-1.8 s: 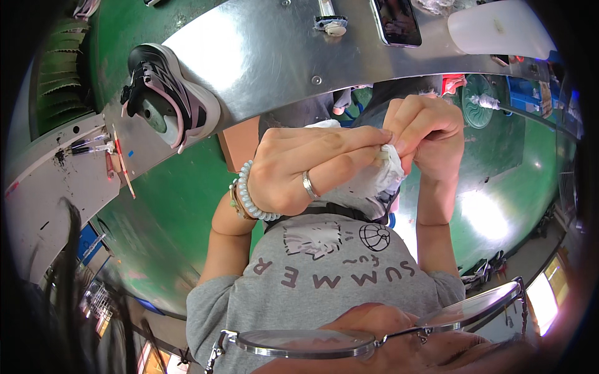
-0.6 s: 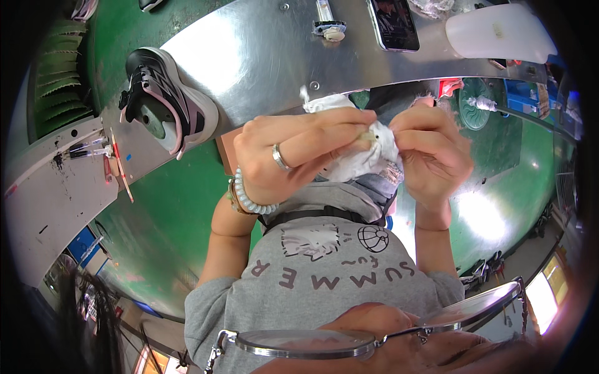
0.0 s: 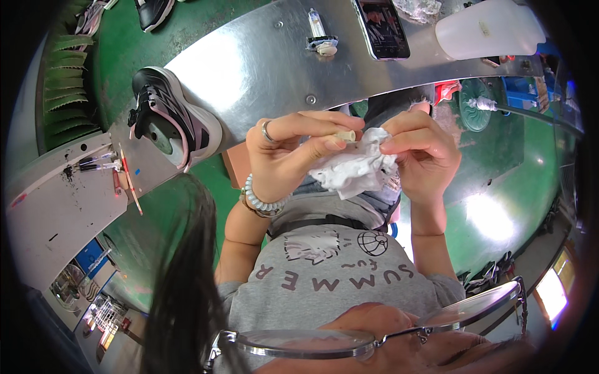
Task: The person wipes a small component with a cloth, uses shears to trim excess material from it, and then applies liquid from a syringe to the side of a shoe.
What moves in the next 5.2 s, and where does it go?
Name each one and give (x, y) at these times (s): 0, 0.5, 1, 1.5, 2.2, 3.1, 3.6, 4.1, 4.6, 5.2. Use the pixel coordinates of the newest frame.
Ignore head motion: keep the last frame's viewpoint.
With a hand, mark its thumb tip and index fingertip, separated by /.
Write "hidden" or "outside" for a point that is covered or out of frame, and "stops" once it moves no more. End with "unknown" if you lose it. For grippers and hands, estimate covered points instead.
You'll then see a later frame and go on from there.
white cloth: (358, 166) (457, 101) hidden hidden hidden hidden hidden hidden hidden hidden
small yellowish nozzle tip: (346, 137) (343, 107) (376, 93) (389, 77) (386, 83) hidden hidden (378, 69) (377, 102) (365, 103)
left hand: (342, 144)/(342, 139) (323, 112)/(323, 117) (362, 101)/(365, 97) (379, 84)/(383, 75) (370, 87)/(377, 83) (366, 62)/(367, 53) (369, 45)/(367, 38) (369, 78)/(373, 71) (371, 101)/(374, 92) (356, 112)/(355, 111)
right hand: (377, 147)/(382, 142) (486, 119)/(488, 111) (521, 49)/(521, 44) (515, 46)/(513, 39) (502, 39)/(503, 32) (460, 69)/(463, 67) (461, 71)/(463, 67) (464, 78)/(468, 74) (379, 102)/(382, 92) (367, 106)/(372, 101)

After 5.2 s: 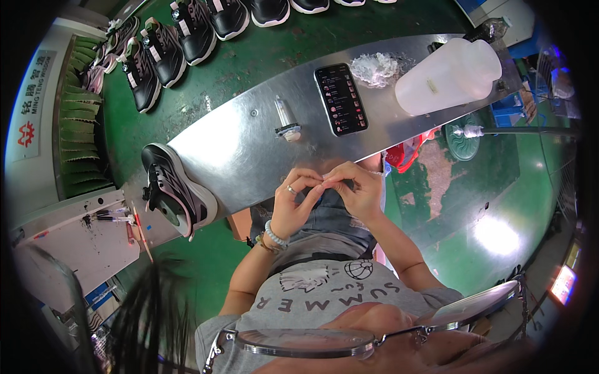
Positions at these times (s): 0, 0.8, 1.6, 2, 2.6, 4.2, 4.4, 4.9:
small yellowish nozzle tip: (324, 181) hidden (310, 133) stops
clear syringe with black flange: (285, 120) (280, 128) (346, 181) (371, 197) (534, 73) (513, 52) (508, 64) (510, 83)
white plastic bottle: (447, 77) (447, 77) (447, 77) (447, 77) (447, 77) (447, 77) (447, 77) (447, 92)
left hand: (320, 187)/(319, 186) (281, 114)/(271, 105) (322, 166)/(332, 155) (343, 176)/(346, 175) (349, 148)/(334, 124) (351, 159)/(347, 145) (349, 160)/(344, 149) (330, 194)/(328, 183)
right hand: (327, 182)/(331, 177) (316, 147)/(310, 134) (348, 210)/(341, 209) (367, 221)/(390, 210) unknown

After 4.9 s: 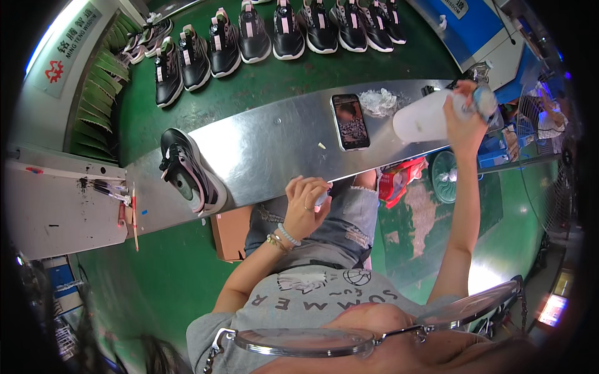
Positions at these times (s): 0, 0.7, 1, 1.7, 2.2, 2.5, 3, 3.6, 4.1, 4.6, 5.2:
clear syringe with black flange: (477, 103) (391, 224) (385, 226) (387, 222) (389, 219) (384, 213) (388, 222) (392, 231) (380, 230) stops
white plastic bottle: (431, 117) (353, 253) (344, 257) (343, 260) (346, 261) (345, 256) (338, 263) (350, 263) (339, 242) (341, 246) (340, 259)
left hand: (333, 201)/(333, 188) (366, 234)/(369, 240) (355, 163)/(360, 149) (395, 203)/(406, 195) (377, 177)/(384, 169) (331, 116)/(334, 110) (391, 217)/(388, 213) (393, 240)/(388, 233) (374, 236)/(376, 228) stops
right hand: (449, 107)/(460, 99) (387, 224)/(379, 223) (378, 227)/(371, 227) (379, 220)/(374, 220) (380, 221)/(379, 219) (376, 217)/(378, 217) (379, 217)/(367, 214) (381, 238)/(377, 236) (387, 227)/(379, 230) (374, 222)/(369, 224) (386, 222)/(387, 220)

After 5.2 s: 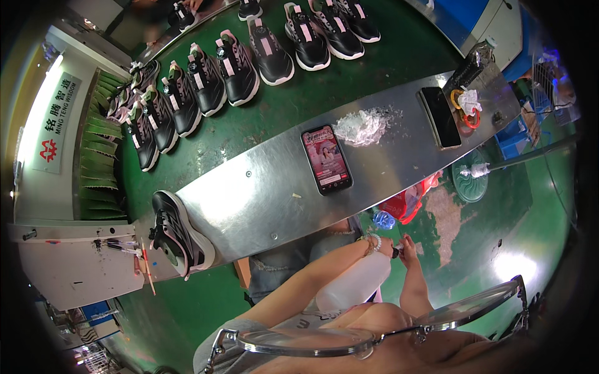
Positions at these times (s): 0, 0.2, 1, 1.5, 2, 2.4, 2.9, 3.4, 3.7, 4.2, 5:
white plastic bottle: (354, 283) (355, 285) (358, 283) (357, 283) (361, 285) (361, 285) (357, 286) (354, 285) (348, 285) (331, 286) (336, 286)
left hand: (388, 261)/(389, 251) (389, 258)/(390, 250) (378, 248)/(384, 254) (371, 250)/(379, 256) (382, 263)/(383, 267) (373, 273)/(371, 273) (393, 256)/(388, 253) (393, 259)/(390, 251) (392, 256)/(392, 247) (384, 245)/(388, 244) (394, 254)/(391, 245)
right hand: (402, 240)/(403, 238) (399, 243)/(401, 241) (353, 184)/(351, 160) (421, 202)/(412, 197) (396, 243)/(393, 246) (394, 237)/(394, 239) (397, 235)/(391, 242) (400, 240)/(395, 246) (400, 236)/(398, 242) (402, 232)/(400, 240) (399, 238)/(396, 240)

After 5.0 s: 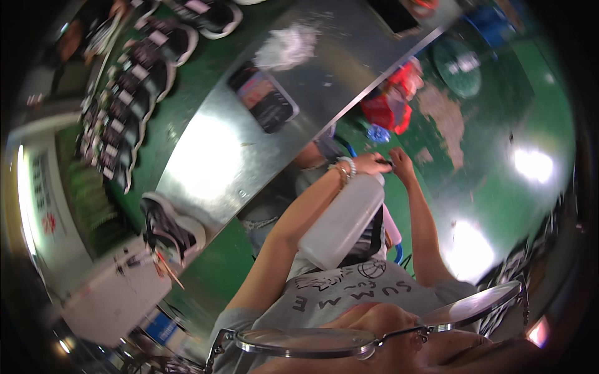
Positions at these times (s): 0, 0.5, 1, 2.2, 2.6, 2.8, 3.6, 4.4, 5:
white cloth: outside outside outside outside (336, 152) (295, 171) (225, 202) (214, 211) (229, 222)
clear syringe with black flange: (385, 164) (383, 167) (438, 145) hidden (400, 102) (347, 101) (267, 219) (258, 229) (262, 221)
white plastic bottle: (343, 221) (322, 216) (327, 185) outside stops
left hand: (388, 171)/(384, 162) (368, 188)/(383, 131) (341, 206)/(163, 189) (279, 113)/(262, 90) (318, 163)/(316, 153) (279, 178)/(279, 169) (228, 225)/(228, 208) (224, 231)/(221, 225) (232, 215)/(223, 218)
right hand: (391, 152)/(390, 154) (404, 146)/(404, 147) (453, 145)/(438, 148) outside (340, 145)/(369, 141) (325, 147)/(332, 143) (293, 224)/(310, 221) (284, 223)/(285, 238) (284, 223)/(290, 233)

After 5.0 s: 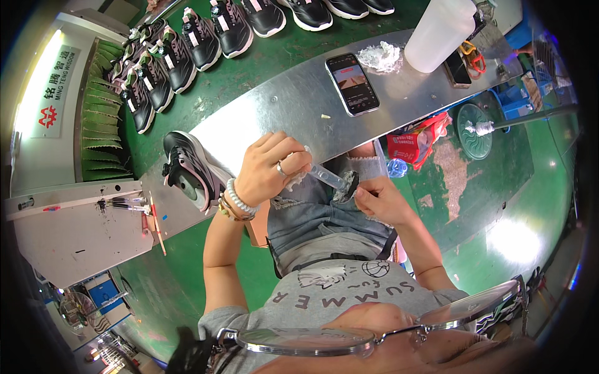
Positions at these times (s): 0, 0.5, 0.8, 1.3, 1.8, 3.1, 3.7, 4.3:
white cloth: (299, 171) (301, 176) (297, 151) (306, 161) (400, 54) (400, 60) stops
small yellowish nozzle tip: (326, 116) (326, 116) (326, 116) (326, 116) (326, 116) (326, 116) (328, 126) (330, 139)
clear syringe with black flange: (334, 180) (335, 177) (345, 178) (346, 157) (404, 132) (341, 173) (372, 155) (358, 164)
left hand: (305, 164)/(305, 159) (305, 162)/(300, 160) (318, 165)/(313, 162) (318, 141)/(311, 138) (388, 55)/(392, 49) (315, 155)/(309, 144) (328, 122)/(327, 114) (322, 136)/(332, 137)
right hand: (353, 189)/(347, 205) (349, 194)/(357, 182) (365, 184)/(371, 204) (363, 175)/(373, 167) (415, 156)/(413, 171) (356, 188)/(360, 197) (380, 173)/(386, 182) (367, 183)/(378, 189)

